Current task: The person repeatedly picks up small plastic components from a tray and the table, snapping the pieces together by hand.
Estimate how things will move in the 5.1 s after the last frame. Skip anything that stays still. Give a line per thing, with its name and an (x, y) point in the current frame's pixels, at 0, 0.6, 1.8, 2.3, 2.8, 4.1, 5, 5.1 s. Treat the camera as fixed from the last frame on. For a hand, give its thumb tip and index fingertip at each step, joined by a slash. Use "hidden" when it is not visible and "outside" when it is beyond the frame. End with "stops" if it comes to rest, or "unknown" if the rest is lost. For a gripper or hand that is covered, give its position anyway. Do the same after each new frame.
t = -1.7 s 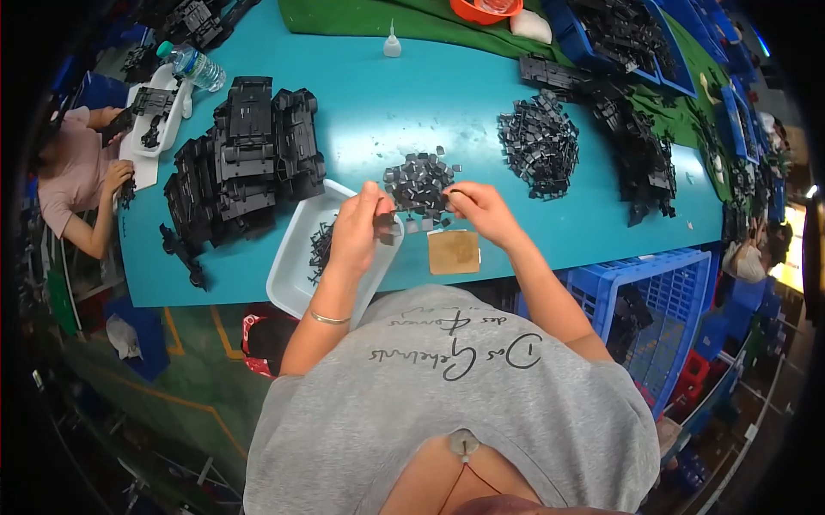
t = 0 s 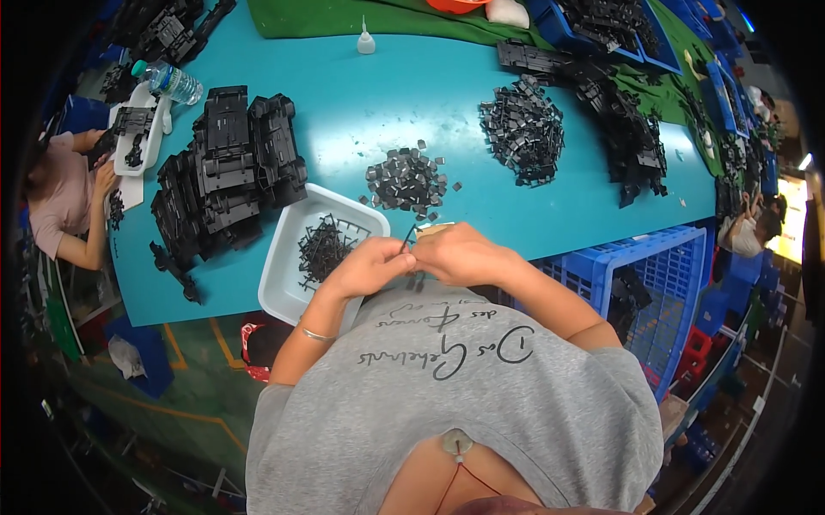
black plastic sprue with square tabs: (412, 255) (379, 221) (408, 226) (414, 232) (421, 244) (387, 224) (379, 211) (380, 211)
left hand: (414, 257)/(404, 271) (374, 219)/(376, 234) (404, 230)/(395, 224) (414, 234)/(403, 230) (423, 223)/(418, 232) (375, 196)/(388, 207) (384, 192)/(381, 202) (387, 194)/(383, 204)
right hand: (422, 263)/(428, 260) (429, 195)/(423, 189) (414, 232)/(417, 226) (424, 243)/(423, 247) (431, 244)/(434, 258) (404, 198)/(399, 214) (388, 246)/(386, 241) (393, 242)/(393, 242)

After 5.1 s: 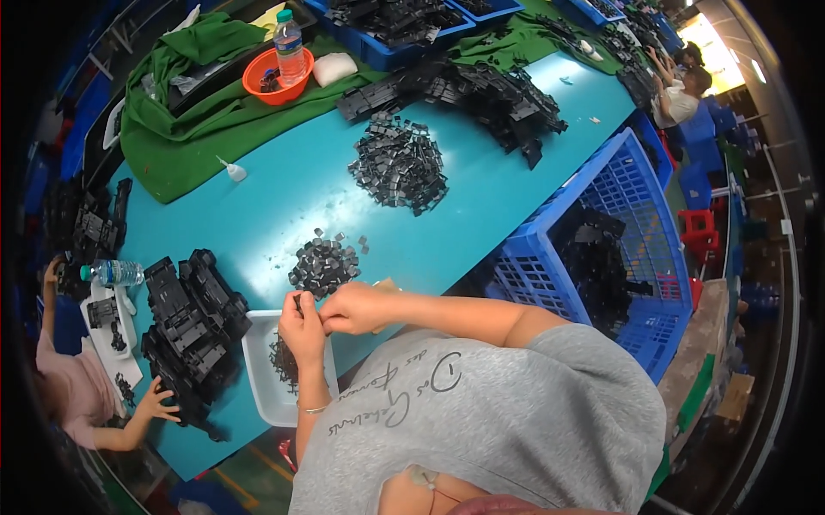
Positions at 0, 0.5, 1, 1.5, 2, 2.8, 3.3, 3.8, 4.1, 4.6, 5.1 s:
black plastic sprue with square tabs: (308, 309) (243, 360) hidden hidden hidden hidden hidden hidden hidden hidden hidden
black plastic sprue with square tabs: hidden hidden (431, 212) (364, 246) (350, 274) (350, 312) (342, 324) (304, 354) (326, 331) (353, 335) (316, 351)
left hand: (307, 292)/(309, 301) (248, 356)/(250, 361) (282, 367)/(265, 351) (369, 271)/(365, 252) (343, 266)/(350, 262) (333, 285)/(351, 297) (325, 303)/(344, 313) (306, 346)/(312, 357) (323, 308)/(340, 320) (352, 325)/(361, 345) (280, 321)/(299, 342)
right hand: (330, 328)/(333, 328) (338, 299)/(345, 301) (429, 193)/(432, 192) (385, 220)/(384, 224) (358, 272)/(349, 260) (355, 300)/(363, 304) (347, 285)/(349, 295) (371, 226)/(367, 231) (343, 258)/(335, 250) (364, 325)/(364, 319) (354, 278)/(363, 292)

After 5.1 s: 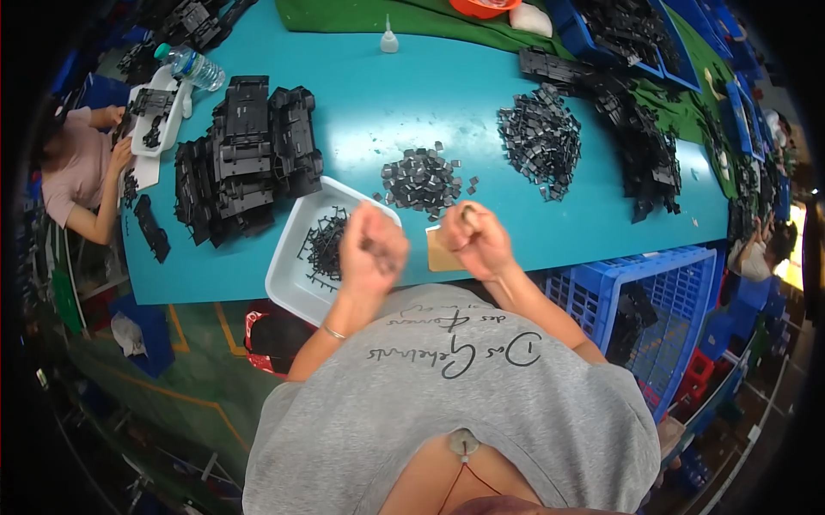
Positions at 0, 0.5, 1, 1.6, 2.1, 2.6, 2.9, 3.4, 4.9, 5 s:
black plastic sprue with square tabs: (379, 254) (383, 227) (414, 232) (406, 224) (416, 234) (333, 252) hidden hidden hidden hidden
black plastic sprue with square tabs: hidden hidden hidden hidden hidden hidden hidden (556, 188) (365, 227) (362, 231)
left hand: (360, 203)/(369, 235) (369, 194)/(383, 214) (414, 219)/(408, 227) (406, 201)/(399, 212) (419, 219)/(425, 232) (345, 261)/(333, 252) (337, 267)/(326, 244) (376, 244)/(376, 227) (356, 193)/(360, 216) (349, 193)/(359, 216)
right hand: (470, 211)/(468, 229) (410, 226)/(405, 210) (416, 251)/(423, 249) (412, 251)/(418, 239) (425, 246)/(433, 255) (442, 184)/(445, 192) (438, 185)/(443, 164) (563, 181)/(560, 183) (476, 198)/(475, 213) (459, 186)/(449, 198)

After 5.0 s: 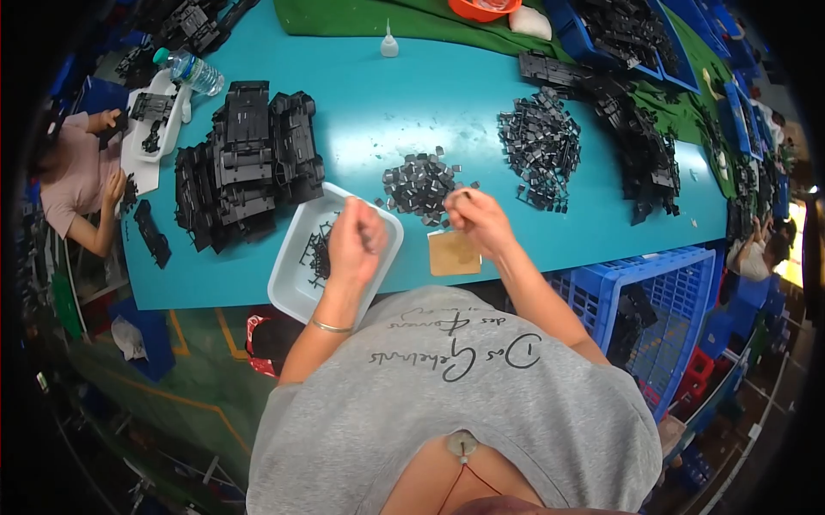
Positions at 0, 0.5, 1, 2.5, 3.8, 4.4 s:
black plastic sprue with square tabs: (365, 237) (402, 227) (422, 254) hidden hidden hidden
black plastic sprue with square tabs: hidden hidden hidden (502, 204) (445, 187) (461, 232)
left hand: (352, 199)/(362, 223) (407, 219)/(405, 225) (433, 254)/(426, 277) (480, 225)/(482, 201) (442, 172)/(443, 178) (464, 227)/(456, 229)
right hand: (462, 192)/(452, 203) (432, 207)/(429, 186) (439, 256)/(447, 257) (514, 198)/(515, 195) (524, 206)/(528, 181) (459, 242)/(466, 235)

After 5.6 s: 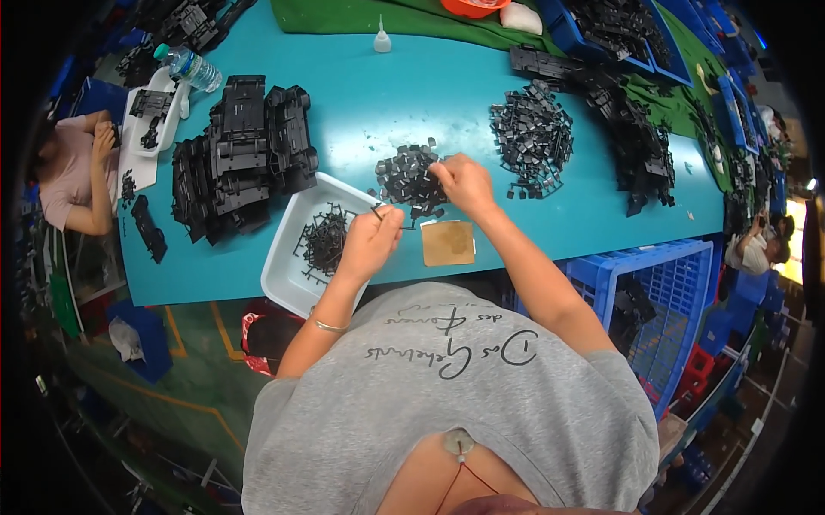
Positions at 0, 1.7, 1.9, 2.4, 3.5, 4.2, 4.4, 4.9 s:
black plastic sprue with square tabs: hidden (529, 189) (493, 203) (461, 216) (365, 212) (407, 222) (409, 226) (423, 222)
left hand: (394, 208)/(396, 234) (395, 233)/(398, 218) (487, 212)/(486, 188) (463, 216)/(456, 224) (339, 175)/(354, 190) (403, 193)/(394, 212) (410, 217)/(404, 231) (413, 201)/(424, 225)
right hand: (436, 175)/(442, 170) (537, 193)/(542, 189) (508, 209)/(510, 198) (470, 218)/(475, 215) (451, 180)/(445, 180) (410, 227)/(414, 217) (416, 234)/(426, 224) (426, 215)/(431, 228)

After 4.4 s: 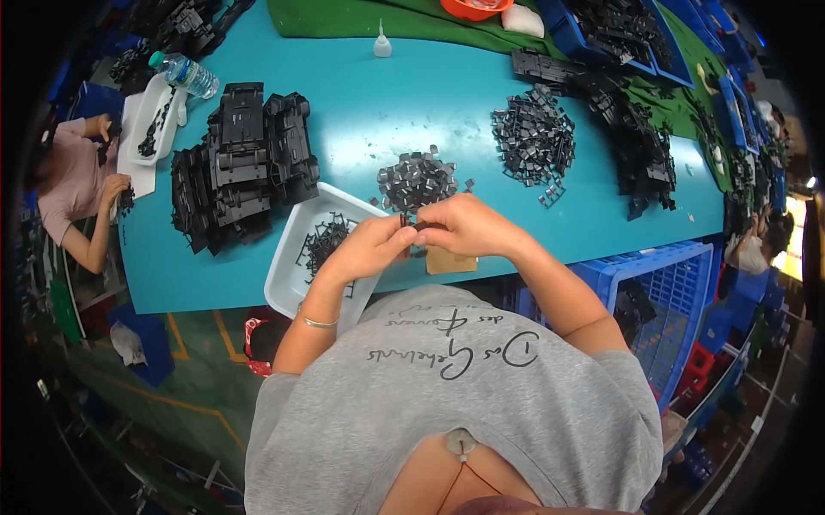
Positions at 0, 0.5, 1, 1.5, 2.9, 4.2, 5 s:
black plastic sprue with square tabs: (414, 237) (428, 236) (370, 209) (392, 220) (346, 236) hidden hidden
black plastic sprue with square tabs: (550, 194) (550, 194) (550, 194) (550, 194) (546, 198) (449, 254) (356, 217)
left hand: (414, 228)/(408, 242) (419, 215)/(429, 238) (367, 197)/(369, 219) (391, 202)/(390, 221) (348, 244)/(343, 238) (449, 250)/(444, 265) (361, 197)/(359, 223)
right hand: (420, 245)/(430, 234) (432, 229)/(436, 242) (443, 188)/(444, 190) (412, 233)/(409, 222) (541, 198)/(556, 197) (456, 266)/(441, 237) (468, 200)/(458, 196)

